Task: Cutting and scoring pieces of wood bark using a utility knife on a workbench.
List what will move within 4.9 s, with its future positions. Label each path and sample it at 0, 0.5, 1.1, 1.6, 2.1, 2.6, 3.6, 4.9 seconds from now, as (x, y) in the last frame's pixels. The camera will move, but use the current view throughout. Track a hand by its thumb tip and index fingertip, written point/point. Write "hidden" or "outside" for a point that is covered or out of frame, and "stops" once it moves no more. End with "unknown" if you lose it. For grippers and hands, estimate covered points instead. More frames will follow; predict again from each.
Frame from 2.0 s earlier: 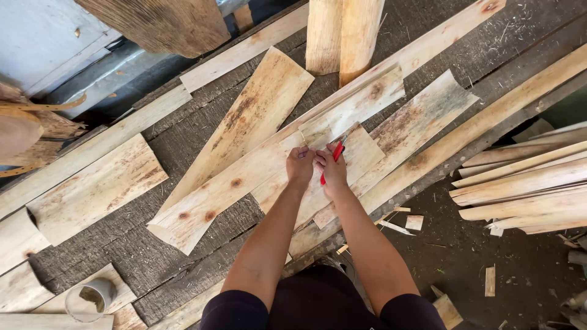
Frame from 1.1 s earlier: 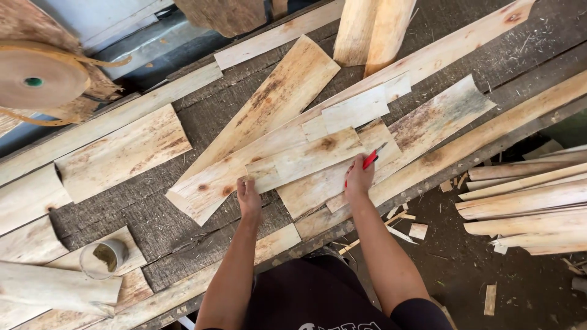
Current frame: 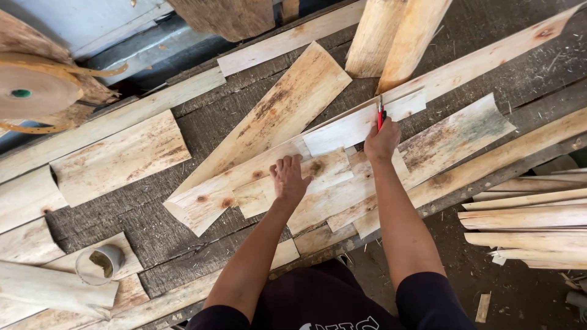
red utility knife: (380, 117) (382, 132) (295, 177) (223, 216) (198, 213) (195, 207) (165, 225) (147, 187)
short pale veneer piece: (340, 134) (332, 141) (244, 184) (183, 228) (162, 239) (159, 227) (99, 236) (92, 248)
veneer strip with a dark knot: (293, 183) (267, 201) (252, 207) stops
clear plastic cup with sponge: (100, 264) (100, 264) (100, 264) (100, 264) (100, 264) (100, 264) hidden (112, 187)
left hand: (312, 180)/(299, 159) (282, 180)/(280, 184) (209, 201)/(218, 199) (148, 234)/(152, 232) (120, 251)/(132, 242) (126, 248)/(137, 244) (87, 249)/(97, 244) (71, 255)/(73, 242)
right hand: (374, 124)/(381, 121) (367, 130)/(367, 132) (280, 182)/(281, 178) (216, 212)/(211, 213) (182, 217)/(188, 211) (182, 213)/(185, 210) (155, 230)/(158, 229) (137, 190)/(141, 189)

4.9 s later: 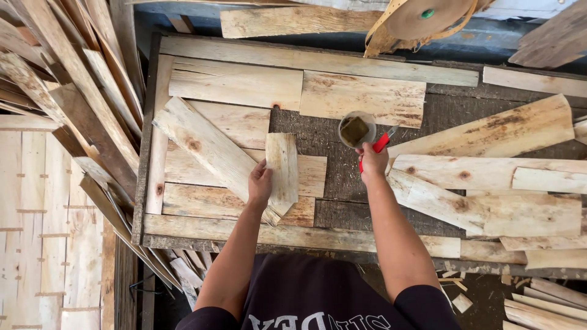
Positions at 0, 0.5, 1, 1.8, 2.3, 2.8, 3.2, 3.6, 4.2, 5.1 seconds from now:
red utility knife: (379, 145) (383, 119) (349, 136) (324, 157) (323, 166) (322, 162) (319, 160) (308, 148) stops
short pale veneer piece: (283, 172) (285, 153) (288, 151) (300, 150) (301, 160) (299, 158) (294, 158) (285, 147) (282, 144) (282, 142)
clear plastic cup with sponge: (356, 129) (361, 102) stops
left hand: (271, 169)/(271, 158) (274, 153)/(272, 147) (273, 152)/(272, 148) (255, 146)/(257, 136) (252, 153)/(263, 134) (256, 152)/(261, 132) (258, 150)/(262, 135) (265, 146)/(262, 129) (276, 151)/(271, 130) (277, 150)/(272, 128)
right hand: (364, 143)/(368, 143) (368, 116)/(371, 118) (338, 139)/(339, 140) (311, 160)/(314, 158) (311, 170)/(314, 167) (309, 165)/(313, 164) (308, 164)/(310, 162) (298, 153)/(301, 152) (295, 151)/(299, 150) (296, 150)/(299, 147)

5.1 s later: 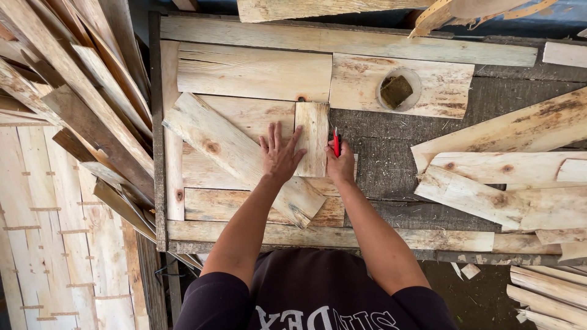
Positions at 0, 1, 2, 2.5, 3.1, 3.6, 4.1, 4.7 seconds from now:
red utility knife: (336, 144) (334, 143) (334, 142) (333, 141) (334, 141) (333, 142) (333, 138) (289, 81)
right hand: (326, 147)/(329, 144) (324, 146)/(328, 144) (321, 147)/(328, 143) (321, 147)/(328, 143) (321, 147)/(329, 143) (324, 147)/(329, 142) (325, 142)/(330, 143) (300, 90)/(295, 65)

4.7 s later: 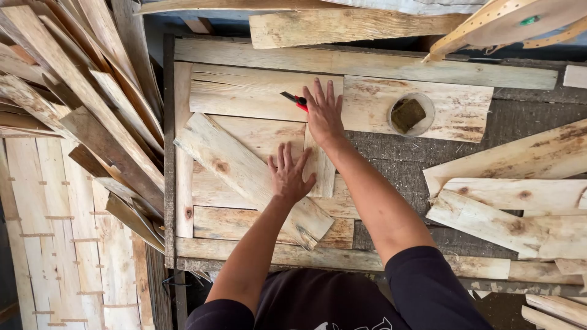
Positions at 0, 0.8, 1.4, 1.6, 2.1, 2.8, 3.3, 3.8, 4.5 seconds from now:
red utility knife: (300, 103) (301, 107) (303, 111) (304, 112) (303, 112) (368, 101) (361, 100) (353, 101) (353, 103)
left hand: (314, 175)/(308, 146) (314, 169)/(309, 147) (318, 162)/(304, 140) (320, 164)/(306, 128) (320, 164)/(308, 122) stops
right hand: (310, 112)/(306, 87) (314, 111)/(303, 90) (317, 114)/(301, 96) (316, 115)/(301, 96) (315, 117)/(302, 96) (368, 106)/(377, 96) (359, 113)/(368, 93) (355, 115)/(359, 93) (358, 116)/(360, 97)

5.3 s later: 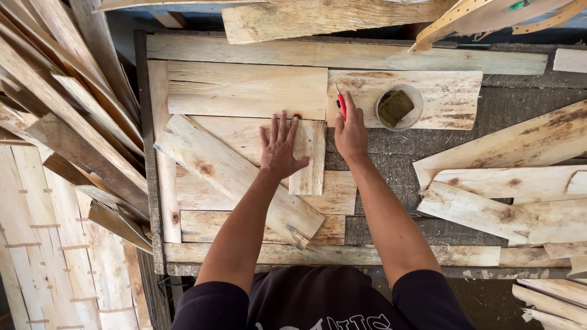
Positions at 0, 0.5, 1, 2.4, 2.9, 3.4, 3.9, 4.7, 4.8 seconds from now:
red utility knife: (341, 104) (336, 119) (334, 118) (335, 132) (337, 136) (335, 141) (333, 141) (329, 143) (329, 143)
left hand: (308, 160)/(294, 116) (308, 161)/(294, 116) (308, 161)/(294, 116) (309, 161)/(295, 117) (309, 159)/(296, 117) (311, 157)/(308, 123) stops
right hand: (335, 113)/(351, 91) (336, 135)/(341, 113) (334, 134)/(340, 112) (333, 147)/(340, 126) (337, 149)/(345, 128) (332, 153)/(341, 134) (331, 151)/(337, 131) (325, 158)/(336, 134) (325, 158)/(336, 133)

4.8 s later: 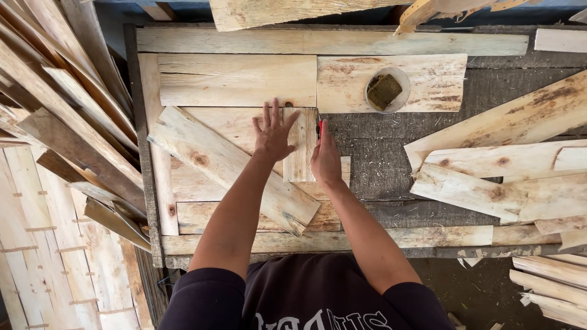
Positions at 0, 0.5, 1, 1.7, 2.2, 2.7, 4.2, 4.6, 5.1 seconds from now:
red utility knife: (320, 129) (320, 127) (318, 125) (318, 128) (318, 133) (323, 137) (330, 142) (319, 129) (316, 130)
right hand: (317, 145)/(327, 119) (317, 142)/(327, 118) (315, 145)/(327, 115) (313, 146)/(327, 116) (314, 150)/(328, 124) (320, 151)/(330, 128) (328, 153)/(332, 138) (316, 144)/(325, 118) (312, 148)/(325, 123)

